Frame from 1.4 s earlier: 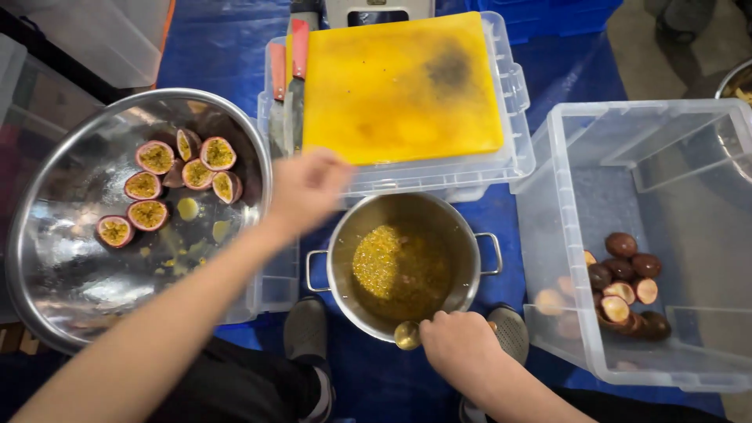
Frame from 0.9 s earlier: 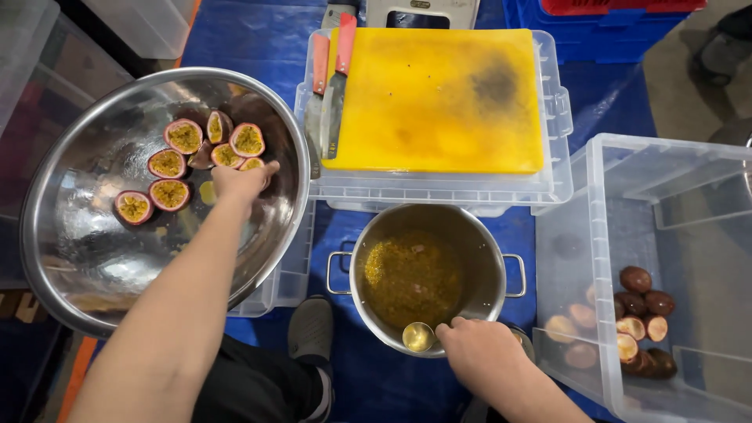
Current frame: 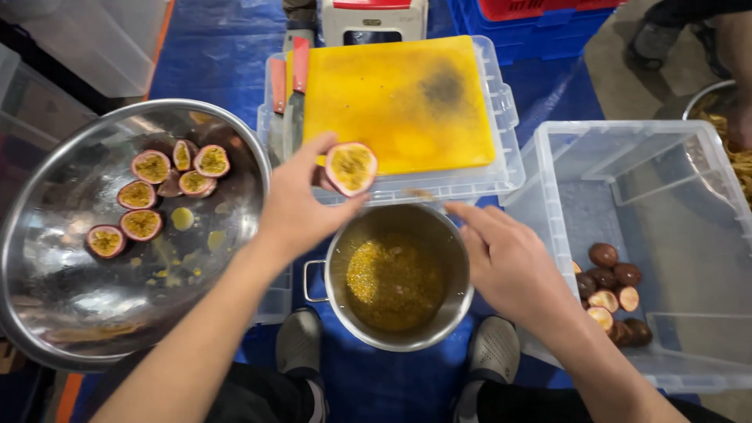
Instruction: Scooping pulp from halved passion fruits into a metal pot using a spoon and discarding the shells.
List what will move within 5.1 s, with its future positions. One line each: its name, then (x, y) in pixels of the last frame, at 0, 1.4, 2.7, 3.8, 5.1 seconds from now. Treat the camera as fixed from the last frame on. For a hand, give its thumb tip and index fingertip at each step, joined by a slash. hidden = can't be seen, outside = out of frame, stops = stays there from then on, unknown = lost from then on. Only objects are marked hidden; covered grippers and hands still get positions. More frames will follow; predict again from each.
gold metal spoon: (437, 201) (429, 235) (433, 227) (432, 245) (435, 250)
passion fruit half: (349, 168) (413, 231) (413, 235) (413, 247) (417, 253)
left hand: (368, 199)/(338, 139) (425, 258)/(412, 205) (426, 264)/(415, 213) (408, 273)/(425, 226) (409, 279)/(433, 231)
right hand: (464, 227)/(446, 205) (468, 274)/(435, 233) (481, 258)/(450, 228) (457, 249)/(441, 240) (453, 255)/(447, 259)

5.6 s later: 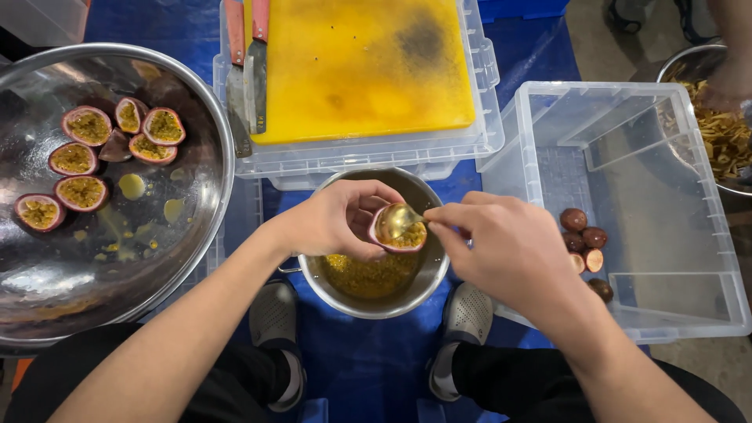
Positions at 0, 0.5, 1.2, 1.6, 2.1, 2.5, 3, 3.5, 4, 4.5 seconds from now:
gold metal spoon: (416, 219) (417, 218) (401, 222) (405, 222) (410, 228) (418, 218) (402, 234) (397, 223) (407, 223) (394, 229)
passion fruit half: (398, 229) (397, 230) (377, 228) (377, 227) (382, 226) (379, 204) (384, 224) (367, 218) (371, 215) (374, 221)
left hand: (387, 257)/(411, 207) (387, 258)/(407, 208) (375, 252)/(387, 217) (372, 235)/(381, 216) (370, 232)/(391, 201) (372, 226)/(387, 174) (378, 242)/(394, 214) (368, 244)/(379, 199) (368, 240)/(386, 194) (380, 249)/(382, 201)
right hand: (438, 226)/(430, 224) (437, 224)/(433, 225) (434, 242)/(417, 236) (425, 238)/(412, 247) (430, 231)/(421, 239) (435, 226)/(426, 220) (419, 237)/(410, 244) (439, 234)/(422, 236) (425, 227)/(421, 231) (411, 233)/(407, 241)

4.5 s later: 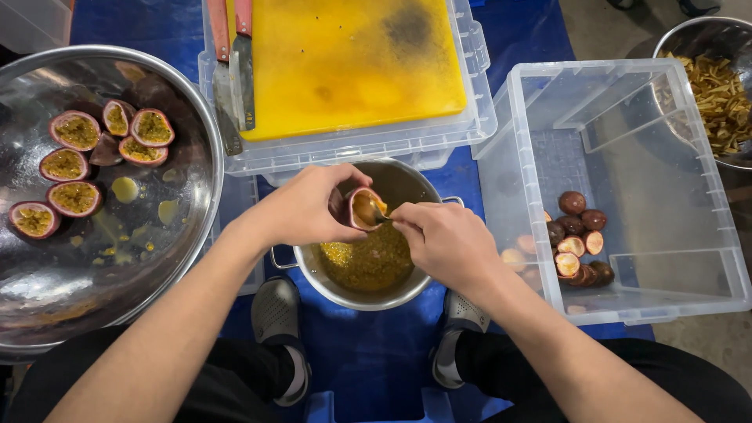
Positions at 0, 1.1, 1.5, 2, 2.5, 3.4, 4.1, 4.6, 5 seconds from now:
gold metal spoon: (384, 216) (392, 224) (398, 203) (402, 206) (393, 208) (415, 193) (409, 188) (410, 202) (414, 204)
passion fruit half: (363, 209) (370, 216) (379, 198) (374, 198) (377, 204) (366, 193) (379, 192) (383, 212) (374, 190)
left hand: (369, 237)/(370, 188) (378, 251)/(380, 202) (387, 235)/(381, 179) (369, 218)/(370, 193) (366, 219)/(372, 204) (363, 216)/(371, 178) (378, 222)/(391, 158) (386, 231)/(411, 195) (367, 210)/(388, 165)
right hand: (401, 220)/(398, 228) (422, 221)/(415, 233) (420, 208)/(404, 209) (414, 216)/(402, 213) (408, 218)/(394, 210) (436, 202)/(430, 208) (422, 196)/(425, 193) (432, 214)/(420, 223) (446, 206)/(428, 206)

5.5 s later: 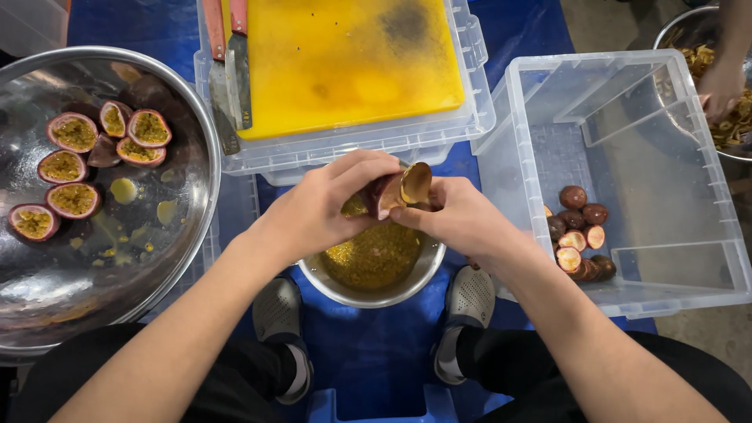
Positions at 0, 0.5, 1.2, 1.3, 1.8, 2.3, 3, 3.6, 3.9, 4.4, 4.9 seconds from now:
gold metal spoon: (421, 190) (415, 187) (404, 203) (404, 203) (409, 203) (439, 150) (465, 138) (425, 151) (406, 146) (375, 126) (396, 133)
passion fruit half: (387, 195) (379, 190) (335, 178) (337, 176) (334, 178) (366, 175) hidden hidden hidden hidden hidden
passion fruit half: (141, 152) (141, 152) (141, 152) (141, 152) (141, 152) (141, 152) (141, 152) (145, 154) (147, 153) (230, 75) (355, 144)
left hand: (385, 220)/(401, 170) (366, 204)/(387, 171) (331, 186)/(337, 158) (334, 187)/(338, 159) (330, 193)/(331, 162) (377, 204)/(355, 161) (440, 215)/(439, 206) (172, 154)/(119, 117) (173, 152)/(142, 119) (266, 106)/(227, 56) (378, 168)/(345, 116)
right hand: (382, 205)/(390, 213) (383, 206)/(386, 215) (415, 214)/(417, 229) (411, 215)/(419, 230) (419, 218)/(419, 220) (447, 170)/(432, 158) (485, 157)/(473, 129) (438, 158)/(441, 183) (417, 153)/(416, 166) (399, 149)/(381, 135) (417, 164)/(406, 137)

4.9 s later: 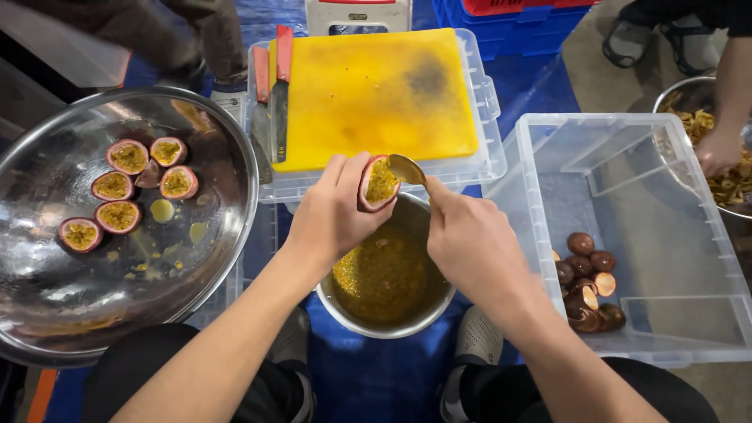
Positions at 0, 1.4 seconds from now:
gold metal spoon: (417, 176) (408, 196)
passion fruit half: (378, 183) (383, 208)
left hand: (397, 205)/(371, 158) (391, 239)/(393, 191)
right hand: (435, 205)/(425, 180) (444, 220)/(421, 194)

